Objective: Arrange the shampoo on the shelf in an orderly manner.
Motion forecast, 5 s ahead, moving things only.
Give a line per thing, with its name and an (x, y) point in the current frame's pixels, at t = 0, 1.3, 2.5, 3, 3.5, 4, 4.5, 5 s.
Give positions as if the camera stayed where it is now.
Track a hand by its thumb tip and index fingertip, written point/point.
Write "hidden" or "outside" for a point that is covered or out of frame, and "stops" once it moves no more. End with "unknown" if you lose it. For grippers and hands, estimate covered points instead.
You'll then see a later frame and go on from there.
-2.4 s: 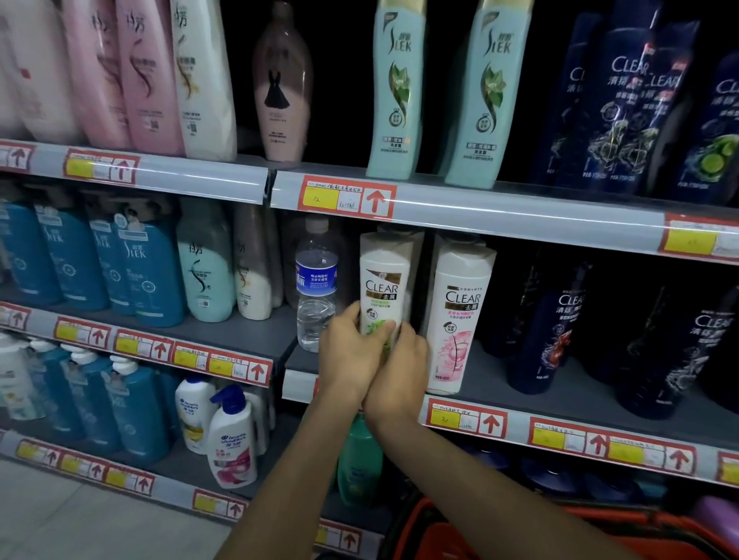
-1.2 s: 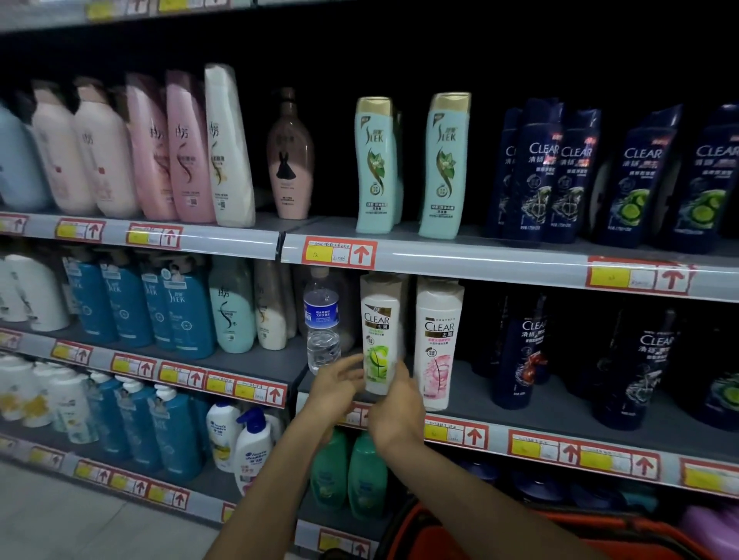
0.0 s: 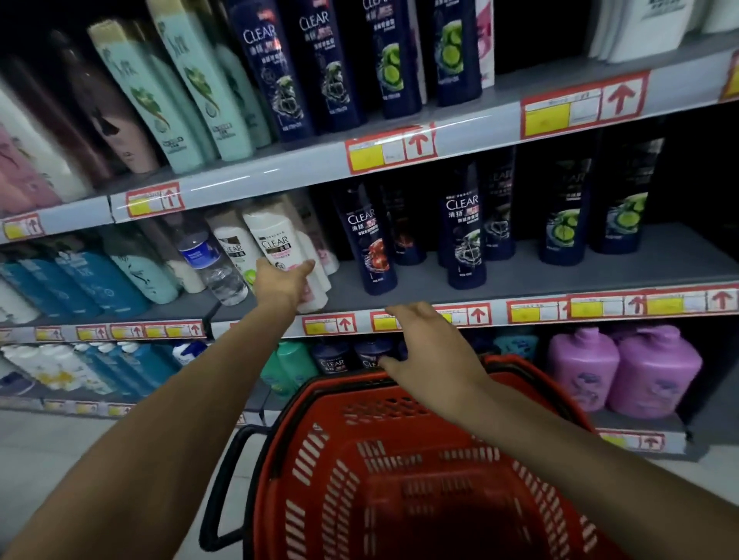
white CLEAR bottle with pink label: (284, 254) (126, 301) (173, 295) (178, 299) (157, 297) (153, 294) (160, 290) (165, 297)
white CLEAR bottle with pink label: hidden (299, 243) (410, 236) stops
white CLEAR bottle with pink label: hidden hidden (270, 236) (270, 236) (303, 232) (300, 230) (287, 234) (287, 234)
left hand: (312, 260)/(285, 264) (174, 299)/(153, 299) (222, 301)/(194, 291) (221, 310)/(196, 298) (197, 306)/(177, 302) (197, 304)/(169, 297) (202, 299)/(179, 293) (209, 306)/(186, 300)
right hand: (382, 352)/(388, 306) (294, 282)/(314, 267) (395, 281)/(423, 264) (321, 293)/(321, 266) (317, 273)/(334, 265) (309, 270)/(334, 264) (311, 274)/(327, 262) (397, 269)/(426, 259)

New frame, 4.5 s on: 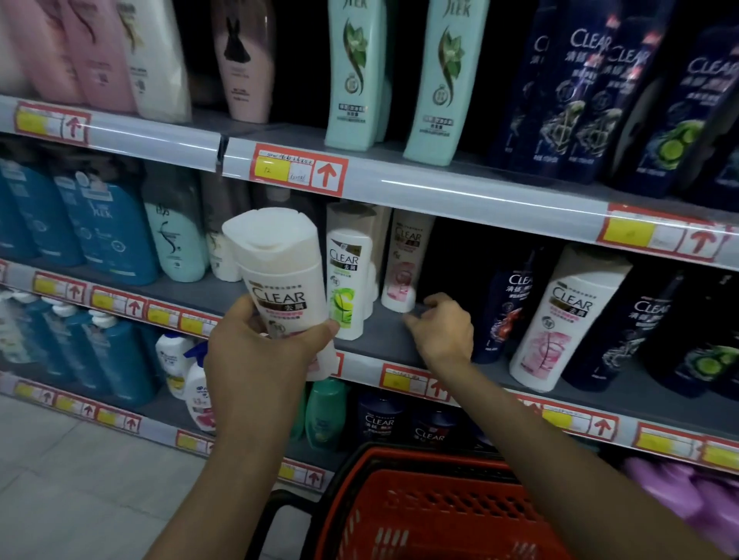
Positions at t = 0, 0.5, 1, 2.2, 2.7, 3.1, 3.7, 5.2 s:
white CLEAR bottle with pink label: (285, 294) (300, 311) (289, 302) (241, 296) (243, 296) (271, 299) (382, 292) (401, 283)
white CLEAR bottle with pink label: (563, 320) (566, 319) (590, 340) (415, 270) (404, 267) (404, 267) (421, 245) hidden
left hand: (338, 326)/(298, 303) (356, 342)/(312, 318) (348, 332)/(302, 310) (300, 322)/(254, 302) (301, 324)/(255, 300) (325, 331)/(281, 308) (419, 330)/(378, 300) (406, 362)/(397, 335)
right hand: (409, 314)/(425, 305) (537, 350)/(568, 347) (537, 389)/(562, 365) (403, 301)/(419, 300) (396, 298)/(420, 293) (398, 299)/(416, 297) (400, 365)/(405, 314) (398, 338)/(421, 311)

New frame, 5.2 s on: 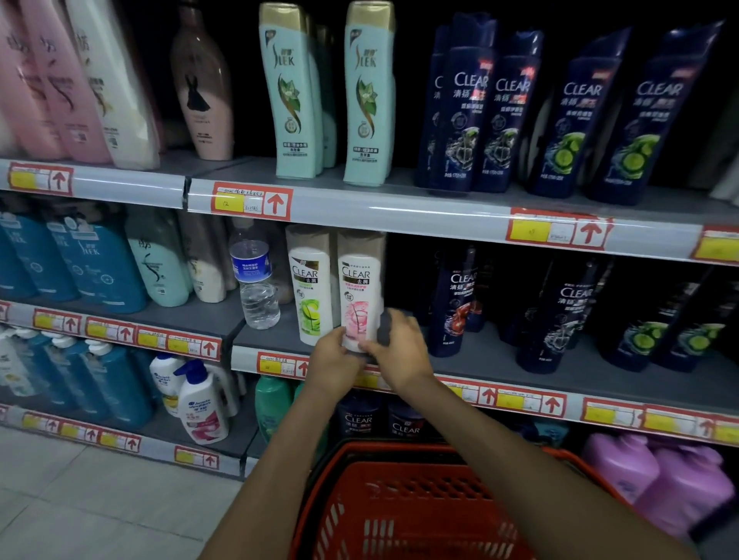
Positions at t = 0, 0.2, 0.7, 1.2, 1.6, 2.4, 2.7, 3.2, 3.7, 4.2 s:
navy CLEAR bottle with red graphic: (455, 300) (455, 300) (455, 300) (452, 295) (451, 308) (374, 374) (354, 350) (351, 336) (364, 334) (364, 334)
left hand: (368, 361)/(363, 338) (384, 369)/(364, 332) (476, 396)/(432, 357) (479, 323)/(439, 316) (481, 341)/(454, 325) (434, 414)/(414, 387) (424, 386)/(398, 362) (423, 367)/(387, 357) (427, 365)/(399, 346) (426, 366)/(402, 348)
right hand: (361, 341)/(383, 315) (404, 366)/(435, 319) (524, 455)/(542, 403) (576, 447)/(589, 413) (556, 439)/(563, 399) (447, 350)/(449, 342) (434, 318)/(447, 329) (426, 309)/(446, 326) (452, 335)/(462, 337) (469, 323)/(485, 322)

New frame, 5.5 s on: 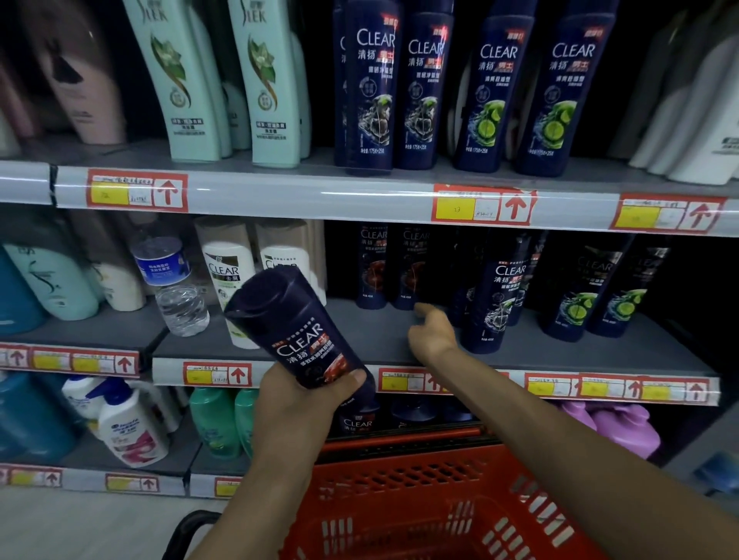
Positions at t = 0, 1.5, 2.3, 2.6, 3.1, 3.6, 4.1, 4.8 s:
navy CLEAR bottle with red graphic: (303, 335) (375, 286) (373, 272) (373, 270) (372, 268) (372, 267) (369, 259) (375, 273)
left hand: (364, 376)/(343, 353) (387, 320)/(373, 304) (351, 345)/(352, 323) (355, 345)/(354, 320) (371, 343)/(364, 307) (356, 346)/(356, 303) (342, 328)/(343, 307) (440, 386)/(390, 334)
right hand: (419, 332)/(420, 305) (382, 328)/(389, 317) (383, 340)/(382, 312) (379, 340)/(374, 311) (377, 344)/(371, 311) (378, 342)/(368, 310) (389, 341)/(381, 312) (466, 383)/(470, 326)

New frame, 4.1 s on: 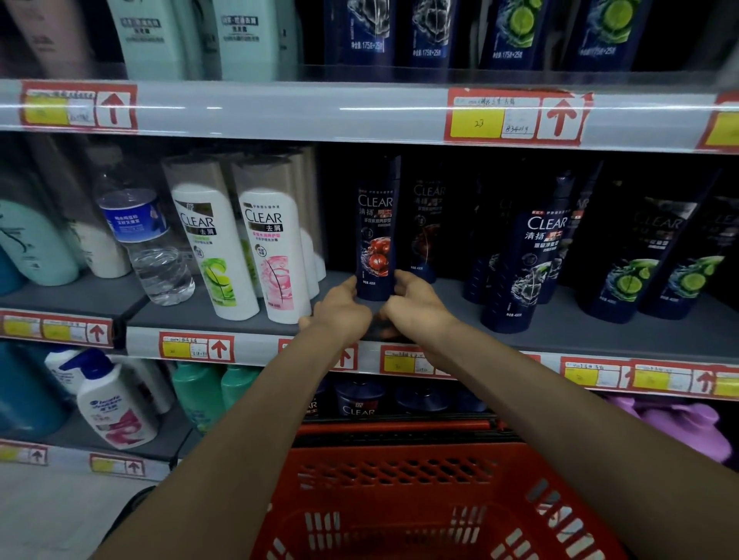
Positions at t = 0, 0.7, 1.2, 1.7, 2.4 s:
navy CLEAR bottle with silver graphic: (529, 254) (529, 254) (531, 253) (516, 260) (366, 334)
navy CLEAR bottle with silver graphic: hidden hidden hidden (553, 214) (516, 233)
left hand: (348, 309)/(350, 287) (452, 364)/(393, 302) (574, 271)/(491, 245) (556, 284)/(517, 256) (423, 374)/(400, 338)
right hand: (393, 314)/(385, 281) (486, 362)/(493, 294) (606, 346)/(583, 294) (620, 348)/(591, 297) (503, 304)/(514, 289)

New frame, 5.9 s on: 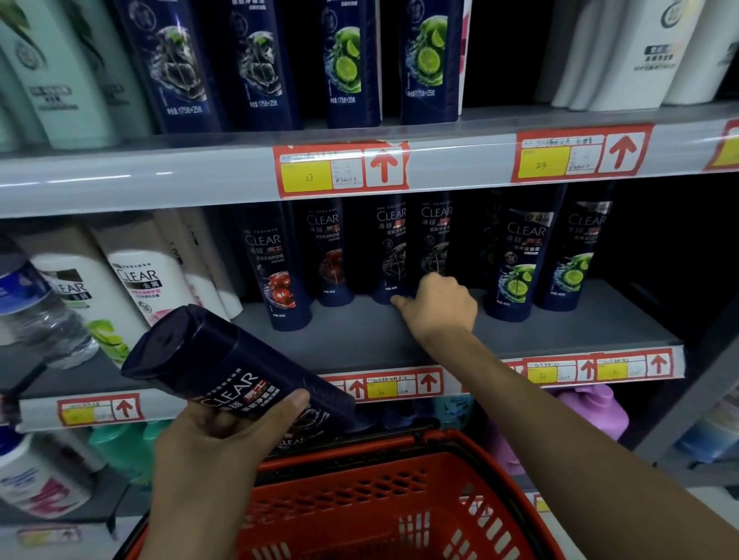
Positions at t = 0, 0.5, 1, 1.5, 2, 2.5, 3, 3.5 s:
navy CLEAR bottle with silver graphic: hidden (229, 379) (256, 376) (303, 345) (388, 288) (399, 269) (392, 270) (393, 258)
navy CLEAR bottle with silver graphic: (391, 248) (389, 248) (387, 248) (403, 237) (403, 237) hidden hidden hidden
right hand: (397, 297)/(423, 304) (388, 292)/(416, 300) (385, 296)/(413, 305) (402, 343)/(402, 344) (410, 336)/(410, 298) (417, 315)/(422, 307) (410, 342)/(415, 315) (404, 338)/(394, 307)

